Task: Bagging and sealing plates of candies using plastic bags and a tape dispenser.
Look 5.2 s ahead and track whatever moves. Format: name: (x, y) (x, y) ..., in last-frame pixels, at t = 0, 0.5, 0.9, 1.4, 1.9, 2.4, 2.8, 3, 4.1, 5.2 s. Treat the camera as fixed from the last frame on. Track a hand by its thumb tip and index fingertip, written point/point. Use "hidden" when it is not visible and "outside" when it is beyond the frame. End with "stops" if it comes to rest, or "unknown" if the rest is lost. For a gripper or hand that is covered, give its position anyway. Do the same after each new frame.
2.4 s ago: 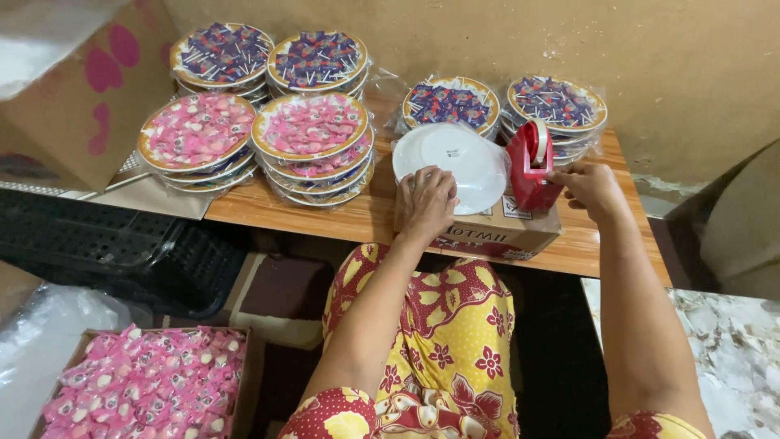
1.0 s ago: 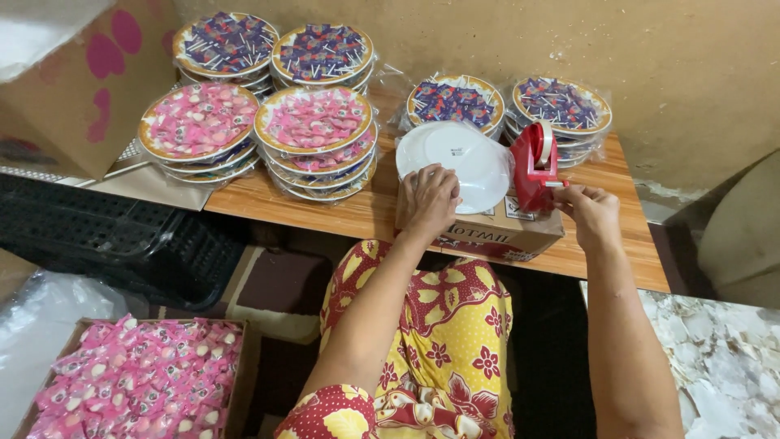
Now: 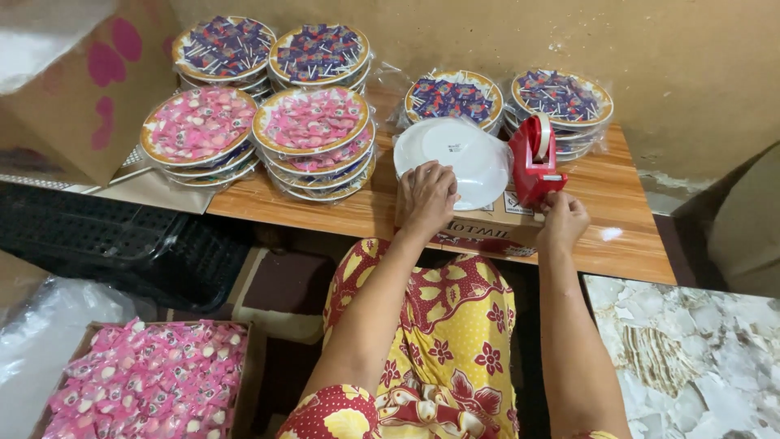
bagged plate of purple lollipops: (451, 163) (452, 163) (451, 162) (451, 162) (450, 162) (450, 163) (450, 163) (453, 162) (448, 174) (467, 230)
left hand: (457, 195)/(452, 193) (456, 194)/(450, 193) (455, 195)/(450, 194) (454, 195)/(449, 193) (454, 195)/(449, 193) (450, 197)/(447, 195) (452, 197)/(448, 195) (455, 196)/(451, 191) (444, 210)/(472, 193) (420, 202)/(422, 202)
right hand: (555, 191)/(557, 195) (468, 201)/(487, 180) (465, 198)/(486, 174) (467, 205)/(467, 197) (465, 200)/(468, 193) (458, 193)/(477, 183) (460, 194)/(484, 181) (471, 189)/(488, 172) (492, 173)/(491, 161) (560, 220)/(550, 207)

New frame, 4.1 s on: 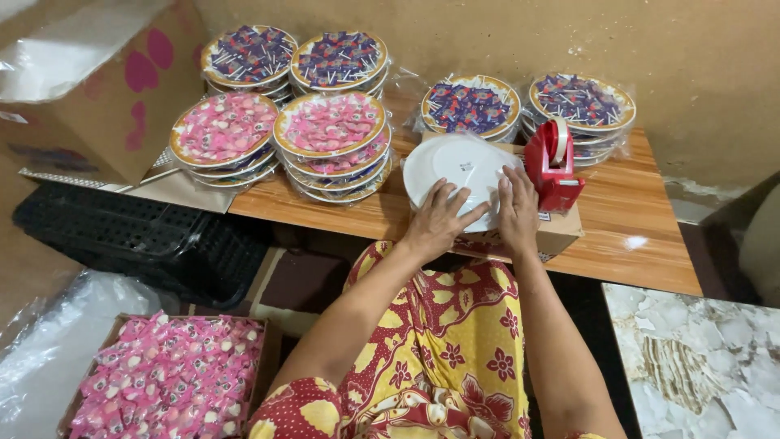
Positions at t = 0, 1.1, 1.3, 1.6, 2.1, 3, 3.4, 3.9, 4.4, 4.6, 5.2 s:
bagged plate of purple lollipops: (464, 182) (493, 237) (503, 246) (607, 283) (675, 328) (690, 322) (695, 324) (684, 337) stops
bagged plate of purple lollipops: (470, 106) (470, 106) (470, 106) (470, 106) (470, 106) (470, 106) (470, 106) (470, 106) (455, 98) (460, 108) (462, 107)
left hand: (455, 218)/(483, 201) (432, 211)/(434, 210) (444, 219)/(443, 214) (547, 253)/(543, 241) (613, 283)/(609, 280) (637, 296)/(637, 275) (630, 296)/(628, 265) (538, 180)/(547, 175) (434, 105)/(429, 95) (425, 121)/(418, 105) (426, 126)/(416, 116)
right hand: (503, 182)/(502, 169) (574, 230)/(565, 216) (587, 239)/(580, 224) (706, 288)/(680, 280) (760, 349)/(763, 340) (759, 345)/(768, 345) (779, 339)/outside (668, 148)/(673, 134) (465, 104)/(476, 91) (468, 121)/(484, 104) (492, 112)/(512, 98)

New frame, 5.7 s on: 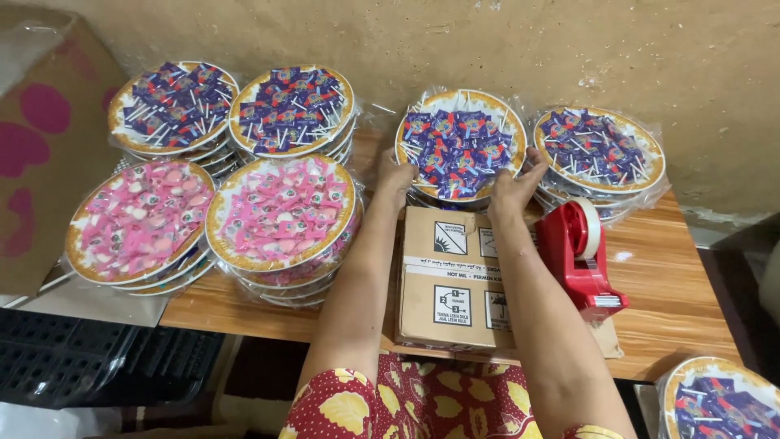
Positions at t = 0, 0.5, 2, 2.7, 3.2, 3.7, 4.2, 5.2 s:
bagged plate of purple lollipops: (461, 145) (465, 136) (472, 341) (457, 332) (452, 325) (456, 331) (479, 315) (480, 377)
left hand: (420, 176)/(409, 155) (411, 182)/(387, 153) (389, 380)/(431, 363) (411, 379)/(417, 367) (411, 410)/(437, 373) outside/(502, 394) (438, 373)/(437, 363) outside
right hand: (501, 171)/(530, 149) (515, 170)/(536, 154) (557, 393)/(532, 342) (558, 395)/(562, 362) (523, 399)/(511, 380) (552, 415)/(565, 346) (544, 419)/(565, 375) outside

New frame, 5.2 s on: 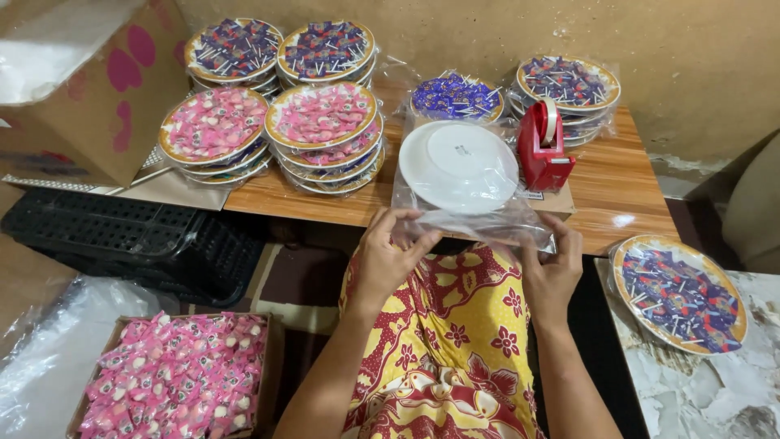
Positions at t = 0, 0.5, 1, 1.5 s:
left hand: (441, 237)/(421, 218) (394, 231)/(403, 233) (413, 220)/(409, 217) (402, 239)/(411, 233)
right hand: (518, 230)/(541, 212) (550, 258)/(542, 247) (496, 295)/(485, 286) (429, 236)/(423, 175)

